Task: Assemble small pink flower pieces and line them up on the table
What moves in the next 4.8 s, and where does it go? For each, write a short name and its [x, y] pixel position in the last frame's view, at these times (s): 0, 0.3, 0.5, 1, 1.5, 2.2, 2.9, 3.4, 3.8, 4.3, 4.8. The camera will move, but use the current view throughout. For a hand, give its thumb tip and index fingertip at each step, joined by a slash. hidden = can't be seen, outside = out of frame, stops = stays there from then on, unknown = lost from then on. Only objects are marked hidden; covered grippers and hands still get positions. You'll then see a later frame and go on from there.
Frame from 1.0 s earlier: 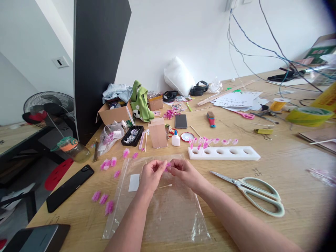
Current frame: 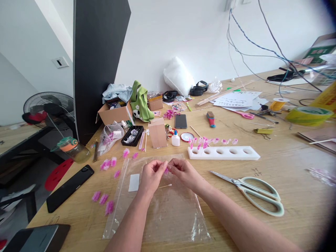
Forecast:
pink flower piece on thin stem: [166, 171] [165, 169] [166, 169] [167, 166] [167, 166] [168, 166] [170, 168] [172, 172] [172, 173] [172, 174] [171, 171]
left hand: [166, 162]/[165, 169] [166, 162]/[165, 168] [166, 163]/[165, 169] [166, 163]/[165, 169] [168, 164]/[166, 169] [168, 164]/[167, 170] [165, 166]/[168, 166] [166, 169]/[172, 169] [168, 171]/[173, 173] [168, 171]/[172, 174] [165, 166]/[167, 167]
right hand: [167, 166]/[170, 173] [166, 164]/[169, 174] [165, 168]/[169, 173] [167, 165]/[171, 171] [168, 164]/[172, 170] [168, 166]/[172, 171] [173, 168]/[173, 171] stops

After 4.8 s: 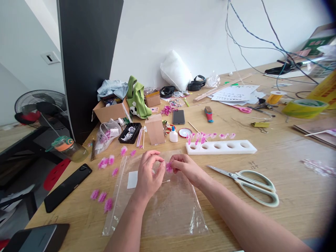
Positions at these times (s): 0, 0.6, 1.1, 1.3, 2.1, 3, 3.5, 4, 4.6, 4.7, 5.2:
pink flower piece on thin stem: [169, 167] [167, 164] [166, 166] [166, 168] [164, 162] [165, 161] [167, 157] [166, 158] stops
left hand: [163, 163]/[164, 163] [168, 162]/[166, 167] [166, 162]/[165, 169] [166, 163]/[165, 169] [160, 156]/[165, 165] [161, 158]/[164, 164] [164, 160]/[164, 165] [164, 159]/[163, 165] [165, 160]/[165, 166] [164, 159]/[166, 165] [166, 161]/[166, 166]
right hand: [170, 165]/[172, 169] [169, 165]/[168, 168] [169, 161]/[171, 169] [166, 159]/[170, 171] [164, 161]/[169, 169] [163, 163]/[165, 171] [164, 161]/[167, 168] [163, 165]/[169, 169] [167, 156]/[168, 163] stops

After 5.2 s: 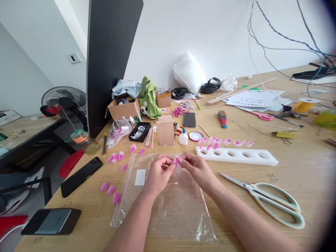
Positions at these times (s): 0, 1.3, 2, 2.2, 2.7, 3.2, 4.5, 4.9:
pink flower piece on thin stem: [175, 162] [177, 157] [180, 157] [181, 157] [180, 156] [179, 159] [173, 153] [179, 156]
right hand: [178, 159]/[179, 165] [184, 151]/[181, 161] [179, 159]/[181, 164] [179, 158]/[181, 164] [178, 159]/[179, 153] [178, 167]/[188, 144] [191, 151]/[179, 153] [193, 148]/[181, 154]

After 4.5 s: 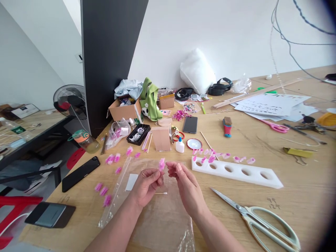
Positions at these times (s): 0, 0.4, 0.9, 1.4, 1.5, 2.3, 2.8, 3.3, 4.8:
pink flower piece on thin stem: [162, 165] [168, 167] [169, 169] [170, 169] [170, 169] [170, 171] stops
right hand: [179, 166]/[168, 165] [183, 162]/[171, 165] [174, 165]/[173, 173] [172, 169]/[173, 173] [173, 169]/[173, 173] [168, 174]/[168, 176] stops

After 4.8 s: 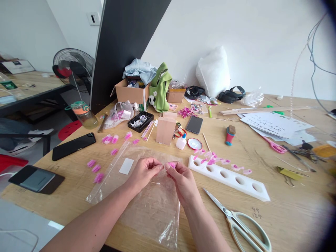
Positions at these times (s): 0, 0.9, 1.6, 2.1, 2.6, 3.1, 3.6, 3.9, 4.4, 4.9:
pink flower piece on thin stem: [171, 165] [167, 162] [166, 166] [167, 166] [166, 167] [147, 141] [125, 161] [128, 165] [125, 162] [123, 161]
left hand: [164, 166]/[161, 171] [161, 161]/[159, 167] [162, 164]/[160, 169] [162, 166]/[161, 168] [162, 170]/[160, 171] [144, 151]/[143, 150] [119, 169]/[119, 168] [122, 174]/[124, 173] [118, 172]/[120, 171] [117, 171]/[119, 169]
right hand: [166, 165]/[167, 168] [171, 161]/[169, 162] [168, 164]/[169, 170] [169, 164]/[170, 169] [169, 163]/[168, 168] [178, 157]/[175, 158] [161, 168]/[160, 171] [154, 183]/[153, 183] [155, 183]/[153, 185] [156, 181]/[154, 186]

